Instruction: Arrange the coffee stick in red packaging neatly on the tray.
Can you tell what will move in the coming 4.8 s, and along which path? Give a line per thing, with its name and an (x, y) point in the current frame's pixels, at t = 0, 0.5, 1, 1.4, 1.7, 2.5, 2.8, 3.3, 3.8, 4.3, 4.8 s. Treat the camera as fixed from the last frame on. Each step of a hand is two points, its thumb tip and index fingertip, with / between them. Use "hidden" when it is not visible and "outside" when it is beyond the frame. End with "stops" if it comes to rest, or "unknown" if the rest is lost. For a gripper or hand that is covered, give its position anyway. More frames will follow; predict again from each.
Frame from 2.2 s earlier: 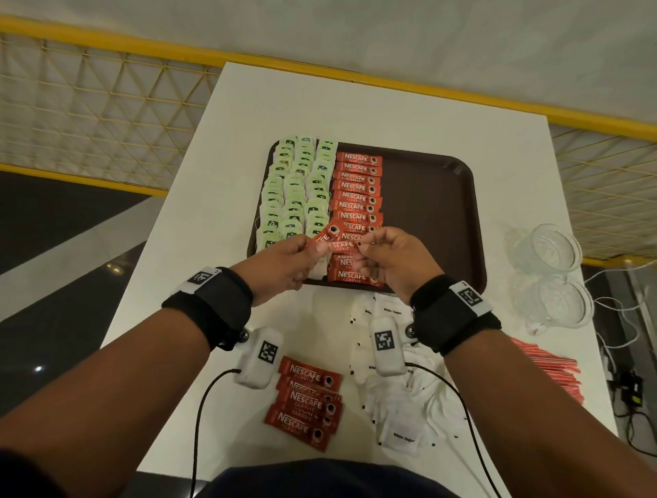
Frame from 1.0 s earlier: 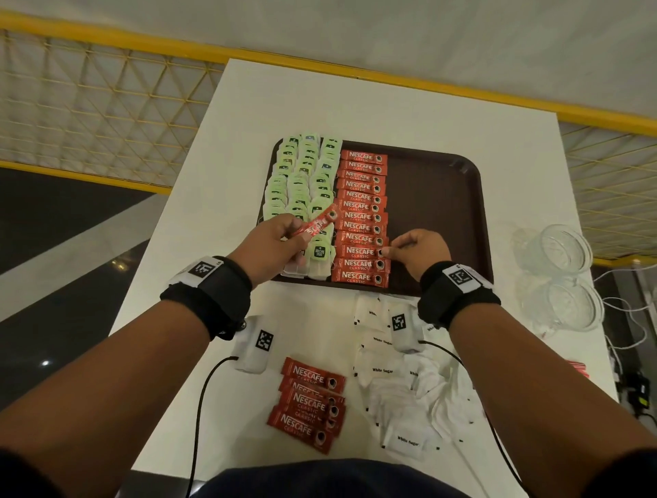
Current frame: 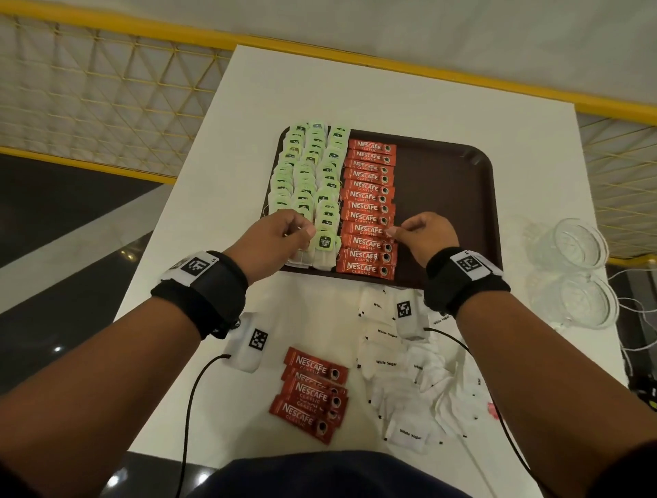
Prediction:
red Nescafe coffee stick: (316, 366) (316, 366) (313, 375) (317, 352) (328, 301) (369, 213) stops
red Nescafe coffee stick: (314, 382) hidden hidden hidden hidden (326, 189) (329, 188) (352, 193) (368, 201) stops
red Nescafe coffee stick: (318, 394) (318, 394) (312, 389) (316, 363) (329, 312) (324, 186) (326, 184) (343, 195) (324, 178) (349, 186) (367, 189)
left hand: (310, 226)/(312, 231) (309, 382)/(316, 345) (298, 377)/(308, 354) (308, 354)/(303, 345) (316, 308)/(318, 304) (318, 193)/(317, 192) (319, 191)/(320, 190) (344, 192)/(336, 192) (304, 177)/(318, 177) (331, 178)/(337, 171) (332, 177)/(335, 177)
right hand: (390, 228)/(403, 229) (343, 357)/(348, 342) (326, 384)/(330, 362) (325, 352)/(332, 350) (342, 290)/(361, 316) (385, 214)/(387, 209) (382, 215)/(394, 212) (367, 190)/(372, 187) (387, 198)/(391, 198) (369, 169)/(370, 178) (384, 184)/(391, 183)

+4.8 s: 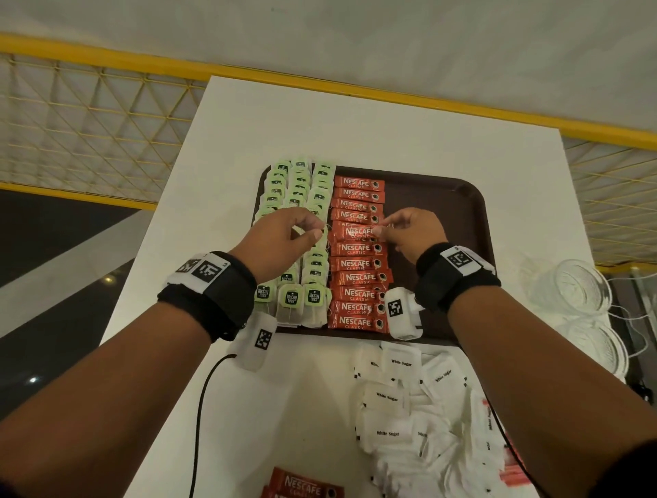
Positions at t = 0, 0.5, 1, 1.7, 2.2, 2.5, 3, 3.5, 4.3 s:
red Nescafe coffee stick: (307, 486) (307, 486) (306, 484) (307, 445) (377, 287) (377, 234) (361, 222) stops
red Nescafe coffee stick: outside outside outside (296, 454) (326, 294) (326, 226) (334, 200) (356, 202) (371, 212)
left hand: (319, 228)/(322, 226) (322, 314)/(324, 315) outside/(306, 459) (286, 481)/(277, 456) (321, 292)/(323, 289) (318, 226)/(316, 223) (325, 195)/(325, 196) (345, 195)/(350, 195) (370, 205)/(364, 208)
right hand: (374, 228)/(382, 226) (378, 267)/(393, 269) outside/(337, 474) (335, 450)/(337, 446) (406, 301)/(409, 297) (401, 234)/(399, 236) (379, 219)/(386, 217) (393, 217)/(393, 224) (430, 240)/(431, 246)

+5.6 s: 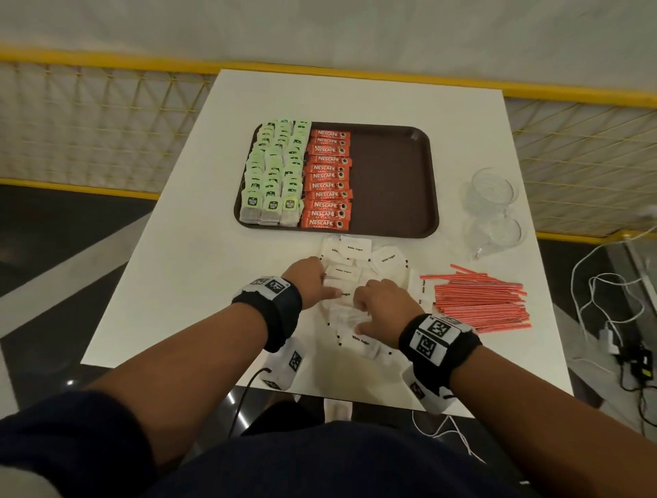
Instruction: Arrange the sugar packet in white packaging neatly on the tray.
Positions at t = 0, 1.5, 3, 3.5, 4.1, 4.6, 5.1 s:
stack of white sugar packets: (342, 295) (323, 202) (300, 118) (307, 119) stops
white sugar packet: hidden hidden (363, 133) (362, 127) (360, 119) stops
white sugar packet: hidden hidden (313, 128) (322, 131) (368, 134) (364, 141) (363, 134)
white sugar packet: hidden hidden hidden hidden (316, 127) (318, 129) (354, 127)
left hand: (343, 293)/(325, 283) (336, 210)/(336, 185) (309, 118)/(308, 107) (318, 119)/(313, 111) (309, 117)/(306, 114) (309, 125)/(310, 117) (314, 121)/(311, 114)
right hand: (354, 327)/(359, 310) (327, 208)/(333, 195) (371, 133)/(375, 134) (330, 110)/(341, 124) (375, 134)/(378, 132) (372, 130)/(382, 133) (360, 130)/(364, 130)

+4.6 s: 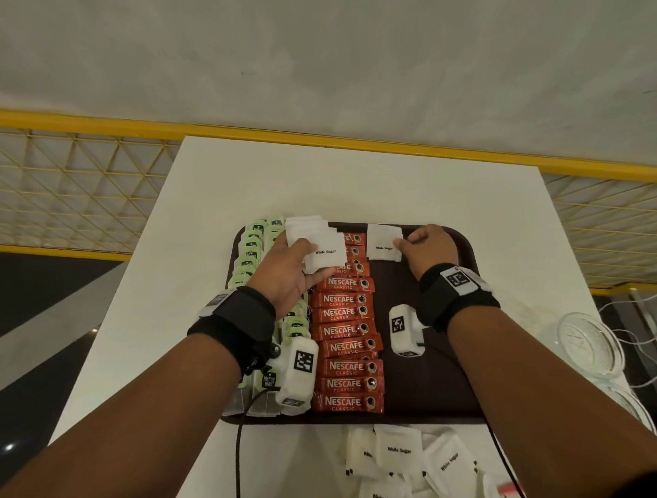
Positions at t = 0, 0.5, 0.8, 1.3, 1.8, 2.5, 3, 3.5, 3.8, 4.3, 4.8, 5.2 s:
stack of white sugar packets: (312, 240) (312, 237) (311, 240) (322, 241) (316, 248) (336, 252) (336, 255) (344, 264) (348, 267) (342, 270) (325, 268) (331, 271)
white sugar packet: (327, 249) (377, 242) (387, 252) (387, 249) (386, 247) (386, 247) (386, 247) hidden hidden hidden hidden hidden
white sugar packet: hidden hidden hidden (343, 249) (392, 264) (389, 259) (387, 256) hidden hidden hidden hidden hidden
white sugar packet: hidden hidden hidden hidden hidden (360, 261) (392, 273) (389, 270) hidden hidden hidden hidden
white sugar packet: hidden hidden hidden hidden hidden hidden hidden (353, 264) (372, 271) (379, 279) (390, 279) (387, 286)
left hand: (315, 245)/(315, 228) (324, 242)/(316, 223) (319, 244)/(314, 228) (337, 251)/(331, 229) (318, 248)/(321, 234) (355, 266)/(349, 244) (333, 254)/(338, 244) (347, 266)/(338, 247) (359, 271)/(350, 251) (354, 274)/(348, 252) (333, 272)/(325, 252) (345, 276)/(334, 254)
right hand: (397, 237)/(409, 239) (386, 247)/(390, 244) (398, 255)/(403, 257) (365, 237)/(376, 248) (401, 266)/(406, 266) (365, 263)/(372, 264) (403, 274)/(407, 274) (400, 256)/(415, 265) (379, 272)/(387, 266) (389, 279)/(394, 272) (398, 274)/(410, 278) (382, 270)/(388, 278)

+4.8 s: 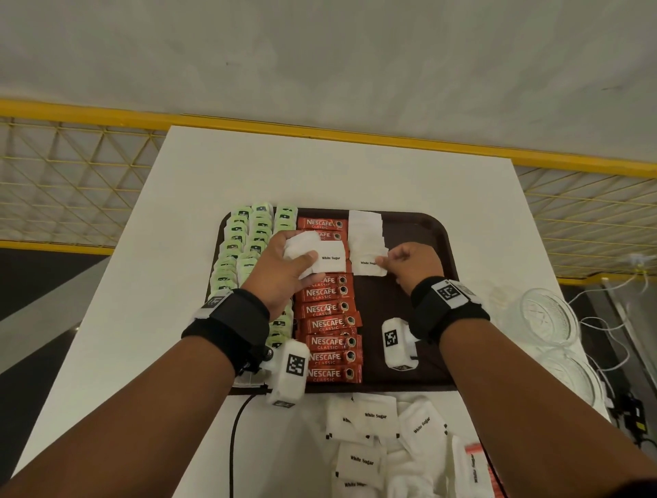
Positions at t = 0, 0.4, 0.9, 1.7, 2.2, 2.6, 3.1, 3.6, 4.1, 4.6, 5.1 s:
stack of white sugar packets: (307, 249) (313, 253) (324, 255) (325, 261) (317, 264) (322, 269) (324, 273) (332, 276) (322, 279) (337, 290) hidden
white sugar packet: (328, 257) (339, 261) (361, 266) hidden hidden hidden hidden hidden hidden hidden hidden
white sugar packet: hidden hidden hidden (347, 277) (370, 278) (370, 280) hidden hidden hidden hidden hidden
white sugar packet: hidden hidden hidden hidden hidden (339, 280) (374, 289) hidden hidden hidden hidden
white sugar packet: hidden hidden hidden hidden hidden hidden hidden (359, 286) (377, 299) hidden hidden
white sugar packet: hidden hidden hidden hidden hidden hidden hidden hidden (338, 287) (363, 303) (374, 309)
left hand: (315, 253)/(307, 235) (326, 257)/(316, 237) (335, 258)/(327, 241) (340, 275)/(329, 249) (315, 271)/(316, 244) (333, 282)/(326, 252) (320, 275)/(326, 255) (349, 290)/(338, 263) (325, 287)/(326, 263) (350, 299)/(346, 276) (328, 294)/(329, 289)
right hand: (377, 257)/(388, 261) (360, 251)/(367, 260) (373, 269)/(377, 267) (353, 271)/(358, 272) (379, 277)/(388, 278) (373, 266)/(384, 274) (380, 284)/(386, 282) (363, 278)/(369, 281) (381, 295)/(391, 294) (367, 298)/(375, 299) (377, 305)/(391, 301)

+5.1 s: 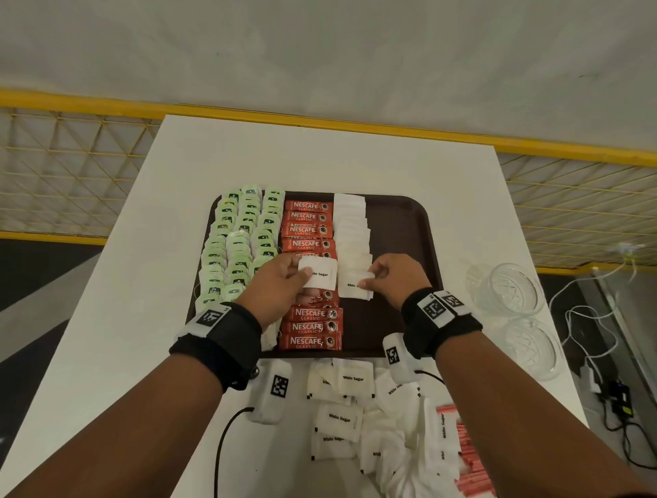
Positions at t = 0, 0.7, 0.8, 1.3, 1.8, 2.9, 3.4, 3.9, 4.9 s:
white sugar packet: (318, 273) (358, 290) (356, 291) (354, 293) (354, 293) (354, 293) hidden hidden hidden
small bunch of white sugar packets: (344, 379) (344, 379) (344, 379) (344, 379) (335, 377) (300, 331) (303, 314) (319, 307) (324, 304)
white sugar packet: hidden hidden hidden hidden hidden (367, 316) (357, 307) hidden hidden
left hand: (310, 267)/(312, 264) (316, 280)/(319, 281) (307, 287)/(310, 289) (300, 382)/(292, 393) (330, 372)/(307, 375) (294, 331)/(291, 319) (296, 318)/(297, 305) (318, 312)/(313, 294) (326, 310)/(320, 293)
right hand: (359, 280)/(372, 277) (369, 289)/(374, 285) (368, 290)/(374, 288) (361, 371)/(376, 375) (343, 385)/(357, 372) (379, 320)/(383, 315) (369, 303)/(378, 310) (363, 300)/(369, 295) (354, 311)/(362, 310)

